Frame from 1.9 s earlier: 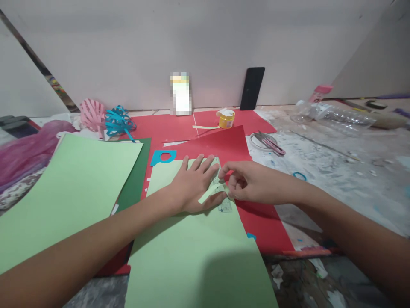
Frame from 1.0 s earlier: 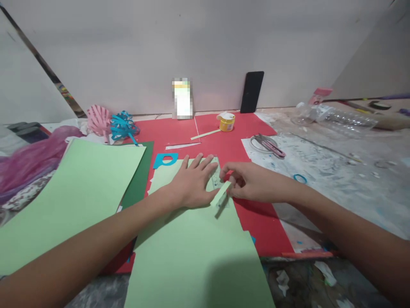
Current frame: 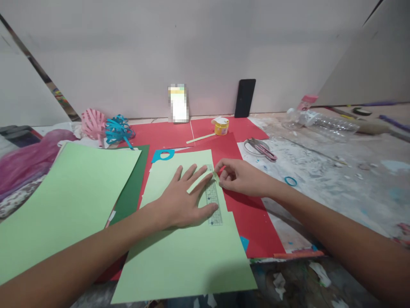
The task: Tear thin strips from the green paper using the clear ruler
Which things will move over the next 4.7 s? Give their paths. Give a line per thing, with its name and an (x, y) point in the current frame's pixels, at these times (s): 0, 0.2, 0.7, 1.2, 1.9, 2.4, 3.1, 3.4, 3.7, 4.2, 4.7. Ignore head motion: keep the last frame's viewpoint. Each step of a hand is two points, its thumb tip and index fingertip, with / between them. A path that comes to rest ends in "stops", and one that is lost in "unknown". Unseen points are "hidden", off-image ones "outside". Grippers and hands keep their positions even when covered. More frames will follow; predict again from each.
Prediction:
clear ruler: (213, 200) (214, 201) (216, 201) (216, 202) (217, 202) (216, 201) (217, 201) (214, 200) (218, 204) (219, 208) (220, 210)
thin green paper strip: (202, 178) (205, 180) (201, 180) (201, 187) (198, 186) (200, 190) (197, 201) (216, 208) (208, 210) (214, 214) (211, 220)
right hand: (224, 184)/(217, 176) (223, 184)/(217, 176) (222, 185)/(216, 176) (222, 187)/(216, 177) (221, 189)/(215, 179) (221, 190)/(215, 179) (223, 196)/(214, 185) (225, 195)/(215, 185) (224, 196)/(215, 186) (225, 199)/(217, 187) (226, 202)/(218, 193)

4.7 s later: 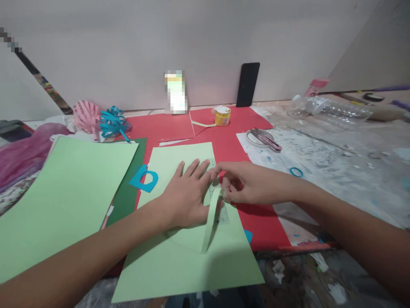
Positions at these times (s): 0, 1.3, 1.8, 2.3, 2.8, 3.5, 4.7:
clear ruler: (222, 204) (212, 194) (209, 201) (212, 207) (215, 204) (204, 200) (197, 201)
light green paper sheet: (187, 234) (184, 210) (183, 219) (185, 202) (187, 201) (182, 219) (182, 188)
thin green paper strip: (212, 214) (198, 196) (204, 191) (205, 194) (205, 196) (206, 178) (206, 178)
left hand: (220, 204)/(219, 170) (209, 206)/(222, 167) (206, 210)/(205, 189) (222, 217)/(213, 203) (225, 213)/(216, 202) (201, 183)/(203, 185) unknown
right hand: (228, 196)/(219, 186) (220, 188)/(215, 183) (223, 186)/(221, 185) (222, 186)/(220, 183) (226, 187)/(217, 182) (260, 138)/(268, 146) (235, 183)/(221, 160)

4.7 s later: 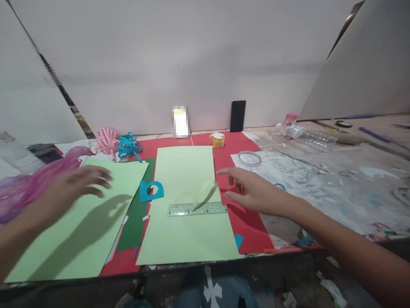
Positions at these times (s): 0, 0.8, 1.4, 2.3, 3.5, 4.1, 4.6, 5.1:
clear ruler: (197, 209) (207, 206) (211, 210) (207, 211) (211, 210) stops
light green paper sheet: (186, 198) (186, 209) (186, 199) (188, 192) (187, 195) (187, 194) (188, 195) (186, 192)
thin green paper strip: (206, 190) (200, 170) (204, 186) (220, 207) (222, 205) (236, 209) (239, 206) (222, 186)
right hand: (226, 194)/(216, 176) (214, 183)/(219, 185) (216, 186)/(221, 189) (223, 199)/(221, 202) (223, 198)/(221, 203) (224, 202)/(220, 207) (225, 203)/(221, 207) (223, 175)/(229, 182)

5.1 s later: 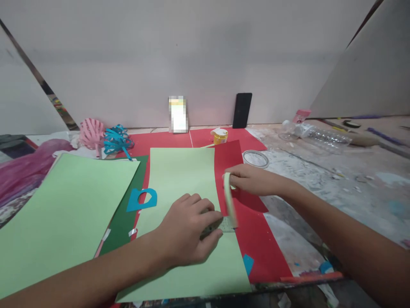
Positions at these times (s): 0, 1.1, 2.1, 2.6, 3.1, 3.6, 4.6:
clear ruler: (211, 226) (198, 224) (198, 224) (204, 224) (215, 226) (211, 212) (205, 190)
light green paper sheet: (184, 201) (194, 197) (194, 197) (187, 233) (187, 213) (189, 211) outside
thin green paper strip: (228, 195) (229, 153) (212, 146) (205, 143) stops
left hand: (221, 229)/(223, 224) (217, 141)/(216, 145) (209, 140)/(205, 138) (207, 241)/(211, 195) outside/(220, 232) (207, 277)/(208, 210) outside/(237, 299)
right hand: (229, 180)/(236, 189) (218, 152)/(228, 158) (211, 140)/(217, 125) (220, 172)/(215, 166) (214, 175)/(212, 167) (222, 222)/(223, 208) (220, 187)/(229, 189)

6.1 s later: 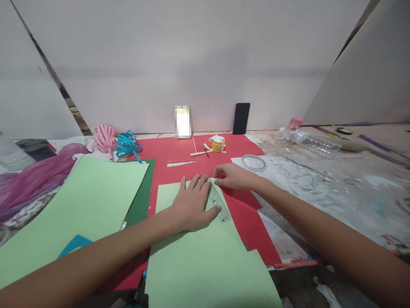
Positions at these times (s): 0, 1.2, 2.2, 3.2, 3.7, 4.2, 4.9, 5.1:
light green paper sheet: (202, 252) (202, 256) (203, 259) stops

